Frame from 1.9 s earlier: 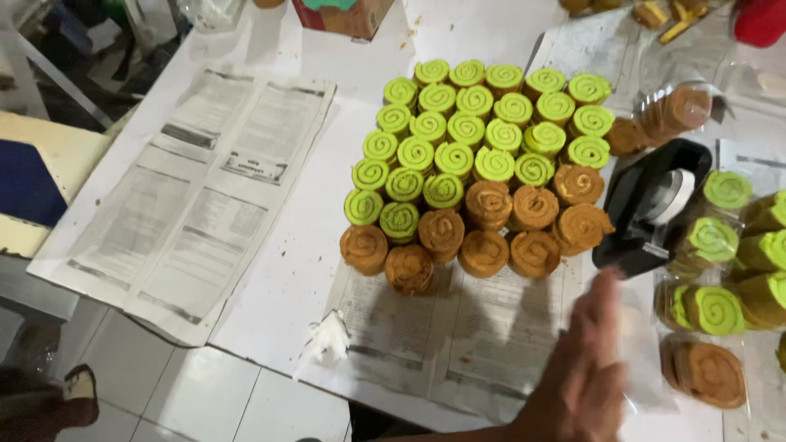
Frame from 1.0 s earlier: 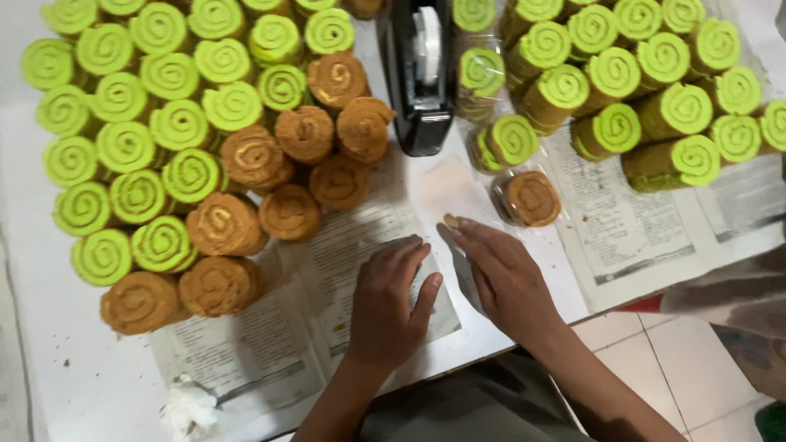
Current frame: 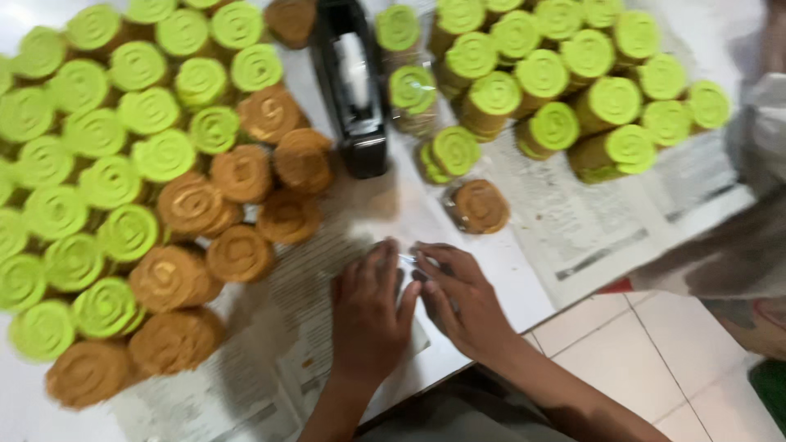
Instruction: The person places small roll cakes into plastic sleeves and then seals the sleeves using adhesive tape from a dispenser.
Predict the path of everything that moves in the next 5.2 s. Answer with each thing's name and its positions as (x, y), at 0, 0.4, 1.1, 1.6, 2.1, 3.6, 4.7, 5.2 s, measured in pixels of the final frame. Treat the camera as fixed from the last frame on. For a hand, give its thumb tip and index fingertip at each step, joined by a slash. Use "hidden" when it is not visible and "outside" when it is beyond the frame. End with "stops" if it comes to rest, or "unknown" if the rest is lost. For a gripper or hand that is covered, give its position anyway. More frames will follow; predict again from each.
brown roll cake slice: (166, 277) (166, 277) (166, 277) (166, 277) (166, 277) (169, 283) (324, 323) (315, 321)
clear plastic sleeve: (399, 246) (416, 229) (416, 243) (395, 239) (323, 285) (284, 376) (303, 327) (281, 319)
left hand: (420, 286)/(397, 245) (423, 290)/(403, 248) (405, 271)/(417, 255) (378, 271)/(409, 254) (305, 270)/(342, 233) (234, 347)/(282, 320) (315, 330)/(310, 265) (302, 332)/(305, 266)
right hand: (430, 286)/(415, 256) (438, 275)/(422, 247) (429, 292)/(422, 268) (392, 340)/(375, 317) (359, 352)/(340, 341) (192, 324)/(132, 286) (316, 368)/(298, 303) (362, 403)/(325, 353)

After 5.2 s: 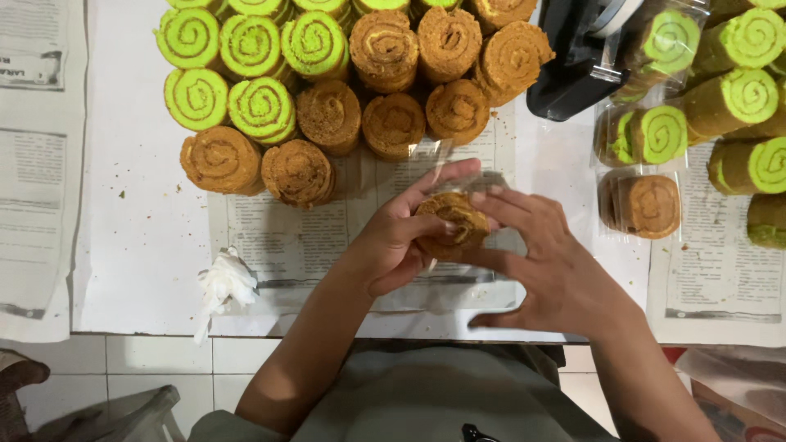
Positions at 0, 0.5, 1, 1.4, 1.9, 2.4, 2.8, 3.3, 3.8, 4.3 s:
brown roll cake slice: (452, 223) (453, 228) (461, 232) (464, 239) (463, 243) (467, 177) (465, 189) (465, 186) (468, 190) (482, 167)
clear plastic sleeve: (442, 203) (454, 208) (459, 208) (461, 212) (461, 213) (468, 136) (464, 152) (462, 143) (464, 157) (481, 137)
left hand: (460, 226)/(477, 165) (467, 245)/(482, 173) (473, 260)/(483, 171) (470, 263)/(473, 171) (471, 255)/(472, 165) (474, 184)/(473, 109) (475, 192)/(480, 122) (473, 190)/(473, 102) (482, 191)/(479, 102) (487, 180)/(475, 156)
right hand: (465, 320)/(462, 258) (474, 252)/(487, 245) (473, 255)/(479, 197) (473, 259)/(463, 212) (471, 258)/(461, 215) (480, 175)/(484, 158) (480, 180)/(476, 142) (485, 184)/(468, 154) (488, 184)/(481, 160) (503, 163)/(495, 136)

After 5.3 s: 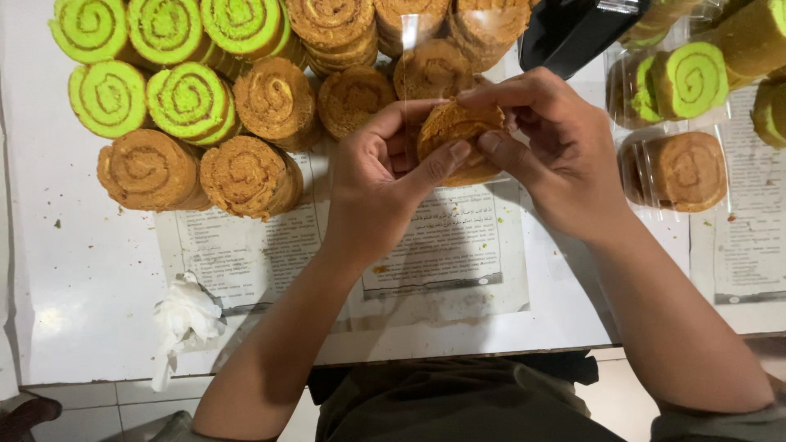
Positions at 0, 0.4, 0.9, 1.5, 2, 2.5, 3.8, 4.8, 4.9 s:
brown roll cake slice: (462, 140) (464, 142) (459, 144) (457, 148) (449, 138) (465, 133) (479, 142) (452, 124) (451, 124)
clear plastic sleeve: (459, 98) (461, 101) (457, 105) (456, 151) (449, 133) (463, 129) (479, 140) (452, 121) (451, 121)
left hand: (463, 151)/(454, 111) (464, 150)/(457, 113) (456, 142)/(452, 119) (455, 143)/(453, 120) (441, 134)/(436, 111) (448, 148)/(444, 110) (469, 162)/(464, 133) (448, 139)/(436, 126) (449, 139)/(436, 126)
right hand: (482, 131)/(472, 103) (482, 130)/(471, 108) (475, 138)/(470, 105) (481, 132)/(543, 90) (480, 147)/(477, 138) (465, 137)/(523, 95) (483, 133)/(524, 82) (490, 134)/(498, 118) (489, 135)/(496, 121)

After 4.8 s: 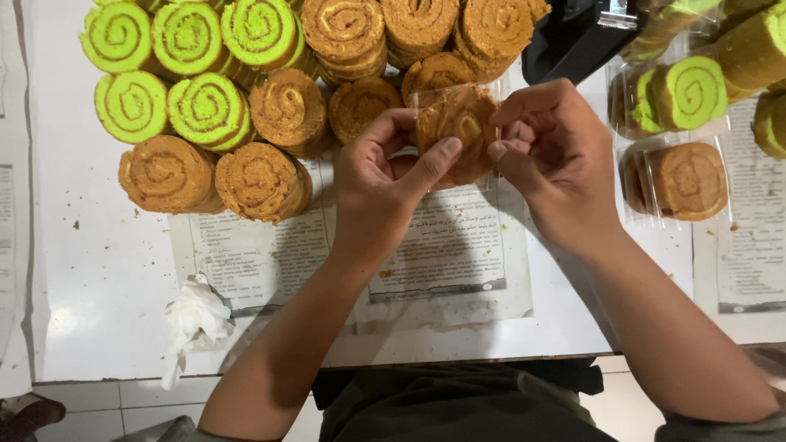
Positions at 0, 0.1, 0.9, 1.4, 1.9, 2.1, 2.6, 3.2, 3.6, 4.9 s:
brown roll cake slice: (457, 133) (456, 133) (455, 131) (453, 134) (445, 137) (447, 139) (460, 150) (479, 168) (483, 172) (448, 141)
clear plastic sleeve: (457, 130) (456, 130) (455, 130) (453, 133) (449, 137) (451, 141) (462, 150) (481, 169) (485, 172) (449, 139)
left hand: (454, 147)/(442, 135) (454, 147)/(441, 134) (454, 152)/(438, 127) (454, 154)/(436, 130) (450, 153)/(434, 124) (451, 152)/(436, 127) (465, 167)/(452, 118) (484, 180)/(469, 148) (490, 187)/(474, 157) (461, 148)/(439, 118)
right hand: (493, 142)/(502, 128) (492, 143)/(500, 130) (481, 149)/(521, 110) (477, 149)/(510, 113) (491, 129)/(497, 120) (488, 130)/(511, 116) (633, 41)/(635, 14) outside/(628, 7) (621, 38)/(610, 63) (474, 163)/(530, 43)

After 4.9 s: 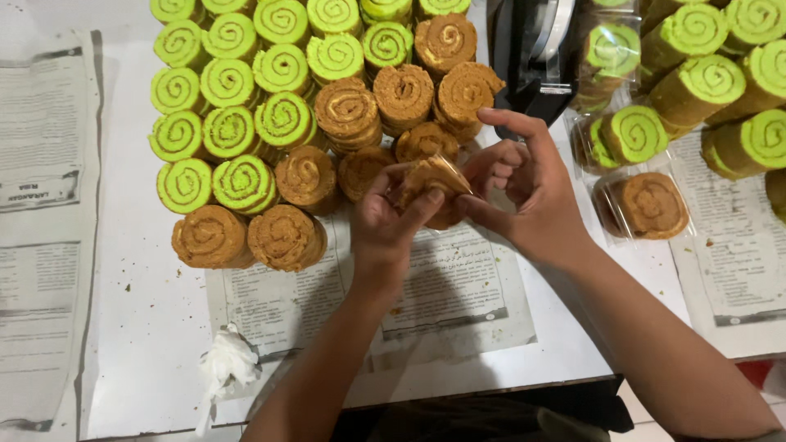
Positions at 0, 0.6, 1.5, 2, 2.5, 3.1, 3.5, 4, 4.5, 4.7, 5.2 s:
brown roll cake slice: (435, 188) (430, 185) (433, 195) (436, 194) (440, 192) (445, 198) (435, 187) (443, 179) (459, 174) (467, 164) (686, 193)
clear plastic sleeve: (436, 187) (434, 182) (437, 194) (440, 193) (441, 191) (447, 197) (436, 186) (443, 179) (459, 174) (466, 161) (678, 195)
left hand: (445, 192)/(426, 171) (435, 183)/(425, 182) (437, 194)/(426, 193) (434, 194)/(425, 193) (445, 200)/(433, 188) (452, 208)/(443, 183) (442, 197)/(421, 152) (425, 178)/(399, 148) (448, 192)/(427, 171) (453, 191)/(420, 154) (535, 277)/(543, 248)
right hand: (458, 203)/(487, 111) (459, 188)/(456, 171) (450, 194)/(462, 173) (444, 192)/(456, 156) (459, 192)/(472, 134) (475, 172)/(487, 162) (453, 200)/(457, 178) (457, 191)/(454, 158) (462, 194)/(467, 172) (471, 181)/(485, 131) (680, 207)/(725, 156)

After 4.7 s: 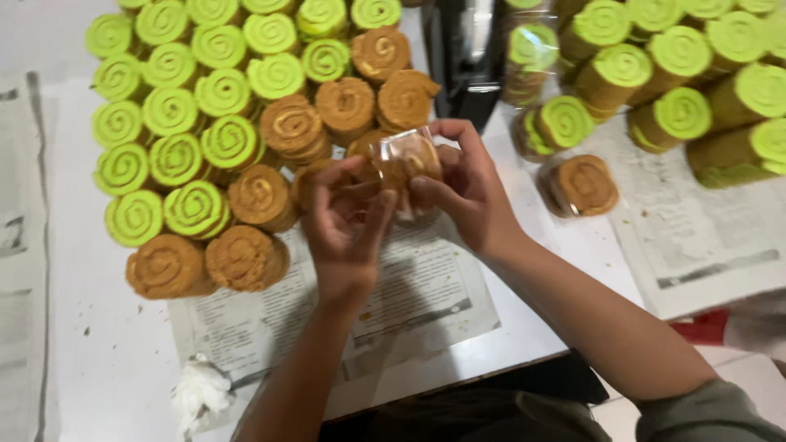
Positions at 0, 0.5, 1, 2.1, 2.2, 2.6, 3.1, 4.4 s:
brown roll cake slice: (407, 166) (603, 170) (597, 182) stops
clear plastic sleeve: (407, 163) (602, 173) (592, 185) (595, 193) stops
left hand: (395, 193)/(362, 161) (486, 265)/(489, 237) (588, 266)/(578, 207) (475, 219)/(458, 212) (452, 211)/(432, 216) (326, 165)/(320, 169) (305, 168)/(306, 164) (455, 220)/(447, 209)
right hand: (412, 182)/(421, 134) (601, 184)/(631, 133) (607, 188)/(619, 154) (552, 105)/(549, 86) (512, 118)/(507, 97) (385, 142)/(378, 96) (360, 206)/(386, 154) (467, 127)/(482, 104)

